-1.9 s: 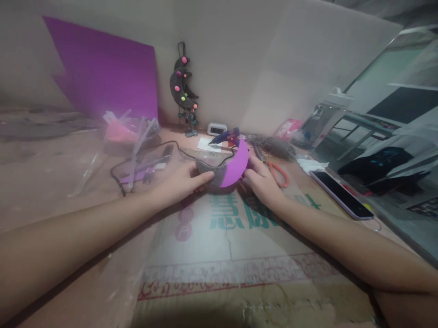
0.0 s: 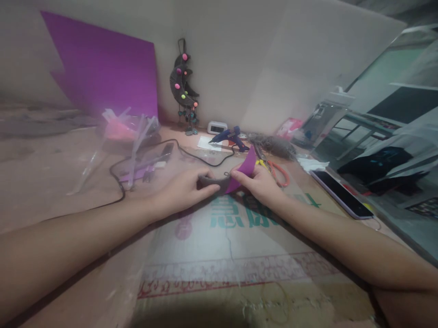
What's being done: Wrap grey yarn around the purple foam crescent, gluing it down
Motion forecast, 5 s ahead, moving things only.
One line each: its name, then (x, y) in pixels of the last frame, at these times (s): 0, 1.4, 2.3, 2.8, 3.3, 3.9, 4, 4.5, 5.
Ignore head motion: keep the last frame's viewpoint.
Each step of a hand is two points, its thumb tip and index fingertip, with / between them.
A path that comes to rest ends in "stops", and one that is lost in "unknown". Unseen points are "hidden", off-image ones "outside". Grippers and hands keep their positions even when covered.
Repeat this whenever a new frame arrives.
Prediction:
purple foam crescent partly wrapped in yarn: (230, 185) (231, 190) (238, 195) (228, 171) (227, 169) (230, 178) stops
blue hot glue gun: (229, 136) (229, 136) (229, 136) (229, 136) (229, 136) (229, 136) (229, 133) (238, 127) (287, 161)
grey yarn strand: hidden (231, 172) (260, 174) (257, 161) (248, 179) (240, 195) (240, 195) (240, 195) hidden
left hand: (219, 187)/(213, 188) (218, 186)/(213, 190) (219, 195)/(217, 194) (213, 176)/(212, 176) (212, 171)/(211, 172) (213, 178)/(207, 181) (214, 178)/(206, 181) (214, 177)/(209, 180) (211, 173)/(209, 176)
right hand: (230, 172)/(231, 179) (247, 159)/(220, 163) (305, 119)/(278, 133) (311, 166)/(294, 164) (264, 153)/(262, 152) (234, 145)/(234, 139) (231, 147)/(232, 142) (237, 139)/(238, 138) (269, 167)/(267, 163)

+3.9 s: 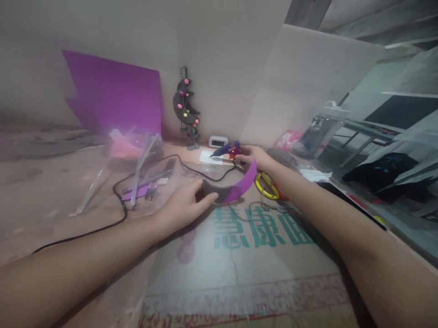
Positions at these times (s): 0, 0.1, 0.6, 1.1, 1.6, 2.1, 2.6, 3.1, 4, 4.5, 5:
blue hot glue gun: (229, 149) (229, 149) (238, 143) (288, 181) (272, 199) (265, 196) (265, 197) (266, 196) (265, 197) (267, 200) (296, 164)
left hand: (215, 194)/(209, 197) (216, 194)/(209, 197) (217, 194)/(211, 196) (213, 189)/(211, 192) (214, 191)/(215, 188) (213, 189)/(212, 191) (213, 190)/(214, 189) (214, 190)/(216, 187) (214, 191)/(218, 186) (214, 191)/(217, 188) (215, 193)/(214, 194)
right hand: (235, 158)/(234, 153) (232, 160)/(233, 155) (237, 153)/(238, 152) (271, 182)/(269, 177) (259, 203)/(263, 201) (259, 199)/(265, 200) (259, 199)/(266, 200) (259, 198)/(267, 200) (258, 198)/(268, 201) (259, 201)/(267, 201) (294, 163)/(279, 173)

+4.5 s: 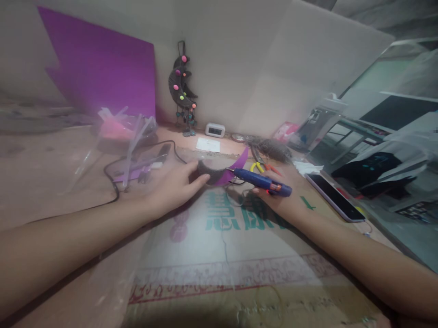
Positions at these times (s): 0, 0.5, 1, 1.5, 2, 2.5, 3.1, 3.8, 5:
purple foam crescent partly wrapped in yarn: (222, 179) (225, 180) (229, 179) (220, 166) (217, 160) (226, 183) (232, 195) (225, 175) (224, 192)
blue hot glue gun: (261, 181) (293, 142) (230, 133) (226, 137) stops
grey yarn strand: (236, 195) (236, 195) (236, 195) (236, 195) (228, 176) (244, 161) (234, 172) hidden (222, 176)
left hand: (208, 176)/(211, 173) (209, 178)/(209, 180) (210, 179)/(208, 180) (203, 167)/(203, 171) (201, 163)/(197, 169) (210, 178)/(211, 182) (214, 185)/(215, 188) (209, 168)/(205, 174) (210, 173)/(205, 184)
right hand: (252, 188)/(260, 188) (290, 150)/(274, 160) (227, 145)/(230, 141) (238, 138)/(240, 130) (224, 182)/(225, 189) (258, 147)/(255, 153) (235, 163)/(233, 161) (231, 178)/(228, 175) (223, 177)/(223, 179)

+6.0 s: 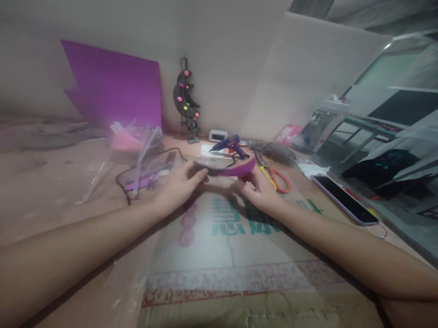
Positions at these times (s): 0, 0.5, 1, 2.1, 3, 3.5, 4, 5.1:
purple foam crescent partly wrapped in yarn: (228, 171) (219, 185) (213, 190) (218, 193) (221, 191) (225, 185) (228, 183) (223, 192)
grey yarn strand: hidden hidden (213, 186) (205, 204) (207, 205) (205, 198) (209, 200) (207, 210)
left hand: (208, 171)/(206, 174) (209, 175)/(210, 167) (211, 171)/(201, 181) (215, 178)/(206, 185) (218, 190)/(217, 188) (193, 161)/(194, 171) (199, 169)/(199, 160) unknown
right hand: (236, 183)/(234, 172) (231, 193)/(227, 197) (229, 188)/(227, 163) (227, 184)/(231, 195) (226, 192)/(229, 200) (232, 178)/(235, 183) (235, 173)/(238, 181) (227, 181)/(232, 188)

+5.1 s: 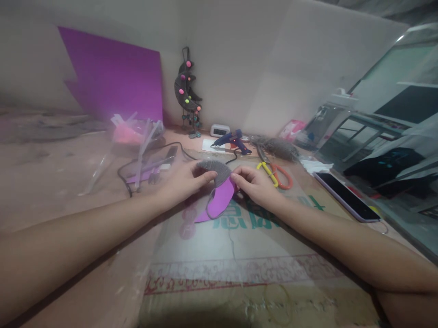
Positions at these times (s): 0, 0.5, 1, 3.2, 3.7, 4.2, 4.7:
blue hot glue gun: (231, 138) (231, 138) (231, 138) (230, 139) (244, 132) (254, 151) (252, 154)
right hand: (229, 176)/(234, 183) (231, 172)/(235, 180) (230, 174)/(235, 182) (233, 150)/(236, 143) (238, 142)/(240, 145) (246, 158)/(245, 161) (244, 161)/(244, 164)

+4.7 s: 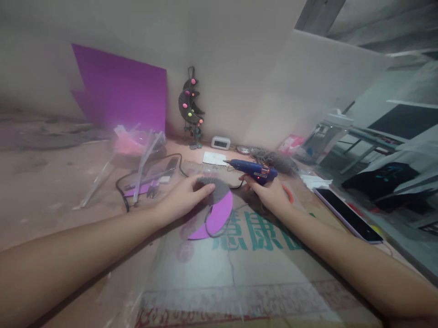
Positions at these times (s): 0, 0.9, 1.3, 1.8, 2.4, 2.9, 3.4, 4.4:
purple foam crescent partly wrapped in yarn: (222, 201) (215, 195) (214, 190) (216, 192) stops
blue hot glue gun: (253, 169) (246, 198) (243, 202) (242, 205) (242, 206) (242, 205) (243, 204) (246, 201)
left hand: (215, 185)/(216, 185) (208, 177)/(205, 179) (204, 173)/(202, 176) (207, 176)/(204, 177) stops
right hand: (245, 176)/(245, 178) (242, 204)/(242, 200) (239, 209)/(245, 208) (236, 211)/(244, 210) (236, 213)/(246, 210) (236, 212)/(245, 210) (237, 209)/(246, 210) (241, 206)/(250, 206)

